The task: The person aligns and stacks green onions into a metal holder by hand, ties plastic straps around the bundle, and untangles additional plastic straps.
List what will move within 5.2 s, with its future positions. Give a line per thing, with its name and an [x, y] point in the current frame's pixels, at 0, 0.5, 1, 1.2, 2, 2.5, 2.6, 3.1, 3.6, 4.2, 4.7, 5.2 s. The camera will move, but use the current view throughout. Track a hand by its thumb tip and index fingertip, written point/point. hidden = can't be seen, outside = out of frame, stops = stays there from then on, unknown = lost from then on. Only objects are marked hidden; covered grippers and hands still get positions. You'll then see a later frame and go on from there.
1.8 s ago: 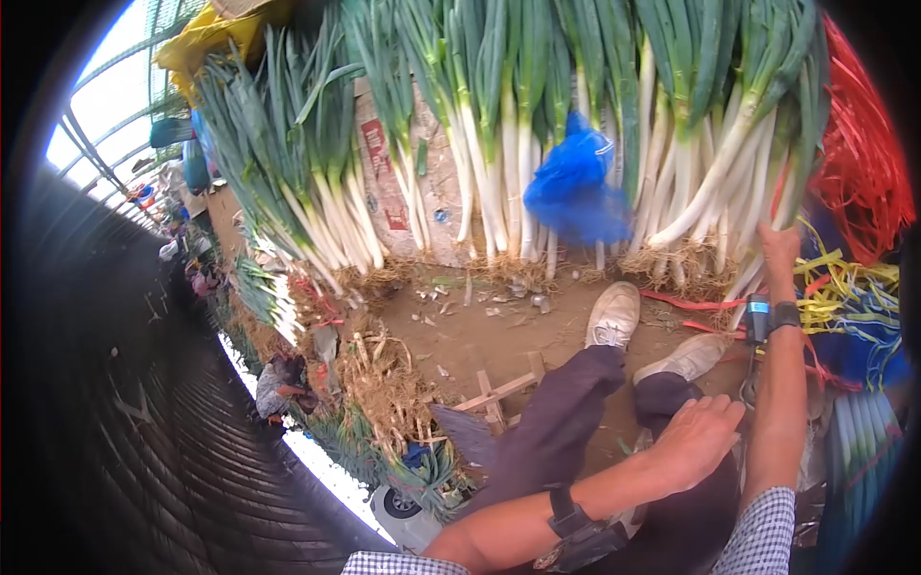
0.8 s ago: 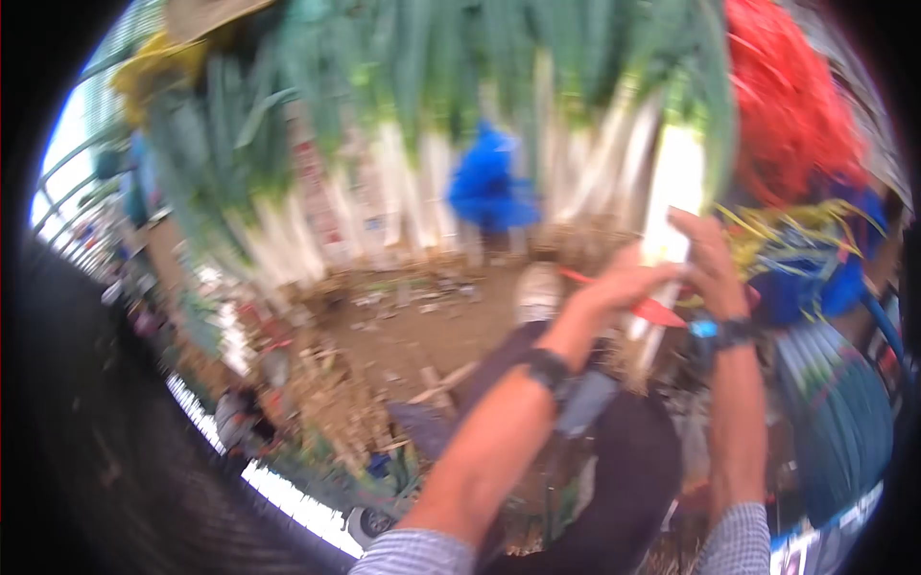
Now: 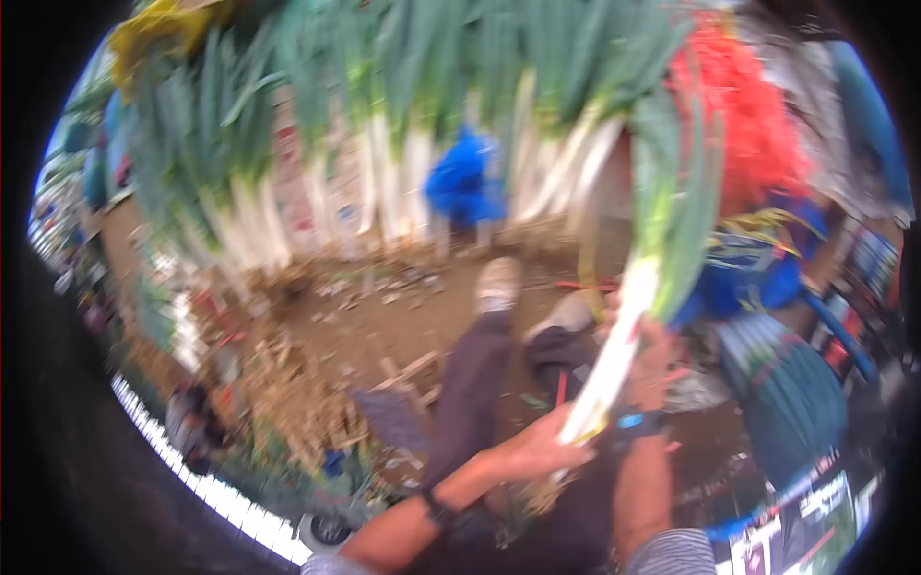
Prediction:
bunch of green onions: [648, 259] [773, 340] [559, 78] stops
bundle of red plastic straps: [741, 122] [741, 122] [741, 122] [741, 122] [719, 99] [742, 181] [740, 203] [750, 253] [843, 307] [791, 326] [746, 332] [762, 357]
loose red plastic strap: [650, 304] [725, 322] [581, 269] [619, 289] [714, 359] stops
blue mesh bag with yellow drawstring: [734, 285] [734, 285] [673, 286] [666, 294] [805, 275] stops
left hand: [590, 459]/[593, 418] [593, 557]/[600, 507] [547, 289]/[542, 279] [543, 322]/[540, 311] [426, 499]/[426, 498] [617, 277]/[601, 285] [674, 266]/[662, 273] [717, 441]/[737, 420] [643, 456]/[653, 425] [507, 479]/[506, 455] [635, 395]/[616, 375] [730, 366]/[723, 375]
right hand: [643, 318]/[621, 291] [732, 489]/[730, 402] [580, 340]/[582, 330] [672, 380]/[669, 373] [713, 113]/[732, 99] [721, 321]/[714, 305] [714, 358]/[710, 340] [755, 414]/[728, 415] [852, 508]/[845, 495] [749, 539]/[738, 549] [716, 564]/[704, 572] [701, 574]/outside

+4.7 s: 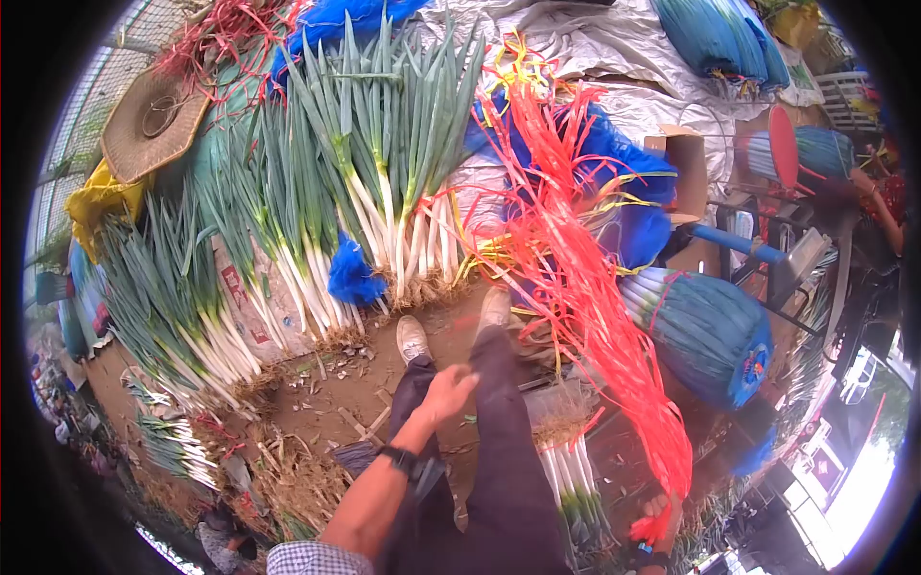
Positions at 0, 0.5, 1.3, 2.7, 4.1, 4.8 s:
bundle of red plastic straps: [590, 295] [597, 307] [498, 337] [446, 183] [457, 248] [459, 285]
blue mesh bag with yellow drawstring: [633, 237] [633, 237] [633, 237] [633, 237] [654, 316] [600, 249]
left hand: [477, 375]/[468, 367] [558, 328]/[564, 337] [505, 504]/[516, 495] [158, 359]/[180, 342] [375, 292]/[380, 289] [408, 315]/[415, 322]
right hand: [676, 492]/[669, 503] [664, 506]/[656, 512] [577, 389]/[554, 380] [671, 173]/[671, 157] [680, 327]/[683, 321] [538, 326]/[539, 322]

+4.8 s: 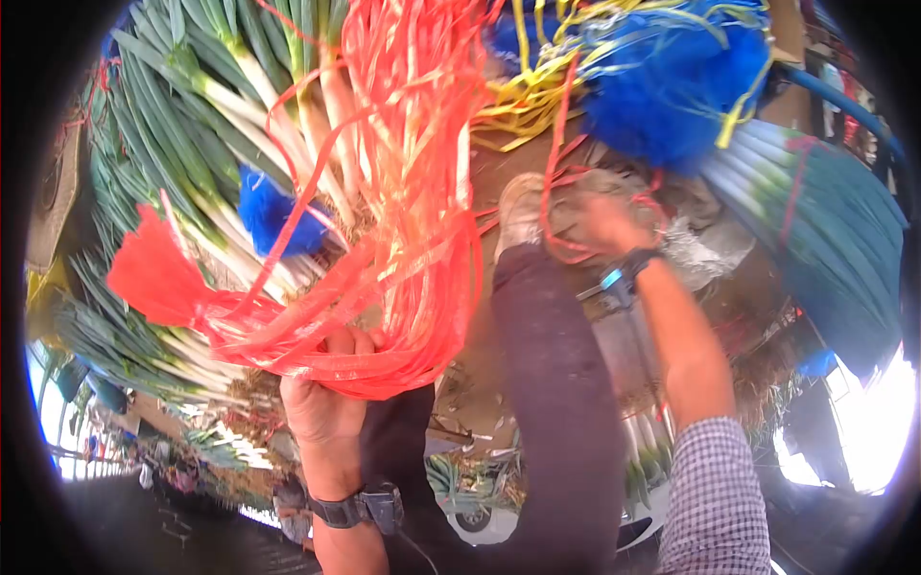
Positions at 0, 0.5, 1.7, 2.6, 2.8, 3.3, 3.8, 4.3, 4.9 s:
bundle of red plastic straps: [417, 201] [413, 150] outside hidden hidden [236, 53] hidden outside outside
single red plastic strap: hidden hidden hidden hidden hidden [170, 537] [481, 396] [508, 423] [297, 361]
loose red plastic strap: [550, 201] [558, 106] hidden hidden hidden hidden hidden [618, 335] [618, 335]
left hand: [293, 348]/[322, 346] [307, 358]/[337, 356] [534, 573]/[529, 456] [525, 574]/[511, 487] outside/[456, 495] outside/[269, 534] [316, 525]/[321, 529] outside outside
right hand: [596, 220]/[595, 212] [529, 131]/[536, 129] [747, 353]/[740, 304] unknown

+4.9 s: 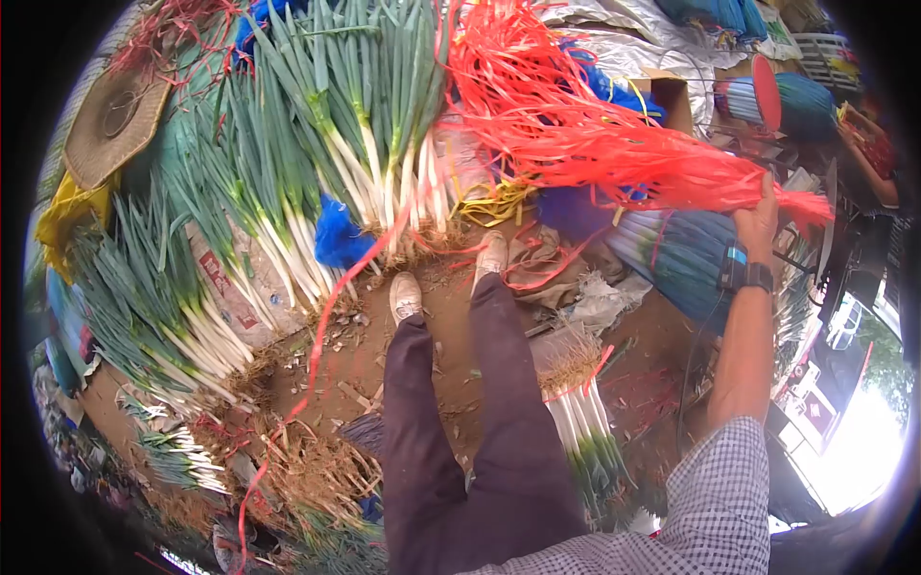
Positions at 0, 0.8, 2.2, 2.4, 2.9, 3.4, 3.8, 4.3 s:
bundle of red plastic straps: [590, 144] [525, 209] [493, 264] [544, 288] [481, 256] [423, 266] [409, 272] [407, 271]
single red plastic strap: [319, 345] [394, 304] [312, 400] [296, 377] [326, 383] [541, 309] [496, 325] [484, 313]
left hand: [202, 541]/[202, 541] [484, 347]/[499, 355] [350, 514]/[350, 498] [348, 519]/[352, 504] [348, 522]/[357, 506] [351, 519]/[360, 508] [357, 516]/[356, 505] [357, 513]/[357, 500]
right hand: [766, 173]/[749, 164] [702, 320]/[692, 300] [623, 205]/[577, 187] [662, 218]/[628, 209] [618, 194]/[607, 205] [620, 211]/[616, 215] [633, 215]/[623, 220] [644, 222]/[642, 216]

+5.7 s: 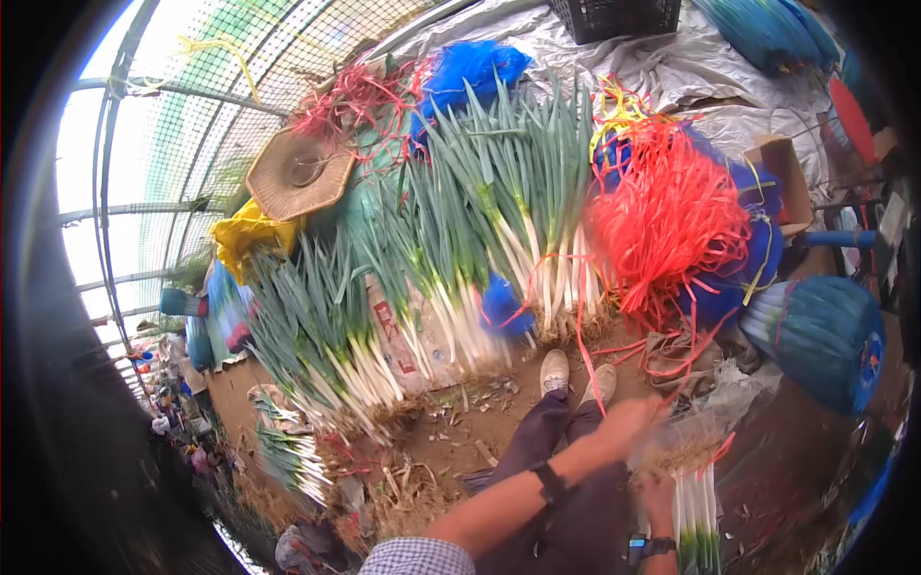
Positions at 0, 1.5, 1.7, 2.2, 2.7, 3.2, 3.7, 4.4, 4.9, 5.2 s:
single red plastic strap: [593, 377] [490, 513] [474, 510] [404, 490] [381, 449] [340, 407] [345, 406] [331, 350] [295, 261] [296, 242]
left hand: [665, 413]/[657, 407] [390, 504]/[405, 506] [381, 514]/[394, 516] [338, 481]/[349, 484] [314, 450]/[325, 457] [284, 411]/[294, 419] [283, 413]/[289, 424] [259, 338]/[266, 347] [289, 271]/[298, 277] [291, 242]/[297, 249]
right hand: [649, 471]/[647, 469] [620, 478]/[617, 475] [591, 489]/[592, 485] [503, 513]/[510, 513] [441, 480]/[447, 482] [415, 441]/[419, 447] [403, 457]/[410, 459] [417, 418]/[435, 412] [383, 310]/[395, 312] [352, 273]/[366, 272]

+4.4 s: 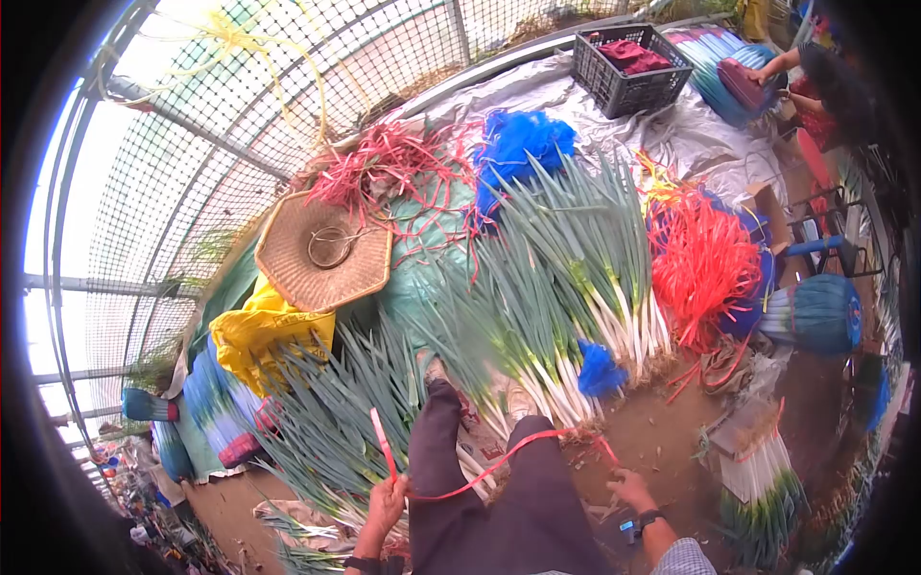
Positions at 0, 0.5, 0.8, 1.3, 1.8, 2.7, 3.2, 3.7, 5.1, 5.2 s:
single red plastic strap: [504, 459] [446, 367] [415, 342] [439, 310] [453, 315] [446, 289] [450, 300] [450, 304] [447, 287] [441, 286]
blue mesh bag with red drawstring: [522, 147] [522, 147] [522, 147] [522, 147] [522, 147] [516, 145] [505, 90] [714, 269] [571, 224] [571, 224]
left hand: [404, 477]/[409, 485] [451, 382]/[459, 388] [409, 342]/[416, 351] [427, 262]/[426, 260] [445, 235]/[437, 224] [446, 238]/[437, 225] [446, 236]/[437, 224] [445, 236]/[436, 224] [425, 241]/[430, 245] [431, 254]/[445, 266]
right hand: [608, 485]/[614, 473] [572, 398]/[576, 396] [505, 368]/[513, 365] [467, 259]/[470, 257] [482, 189]/[483, 177] [484, 168]/[504, 150] [502, 96]/[502, 80] [707, 297]/[715, 302] [518, 241]/[511, 245] [463, 271]/[459, 278]

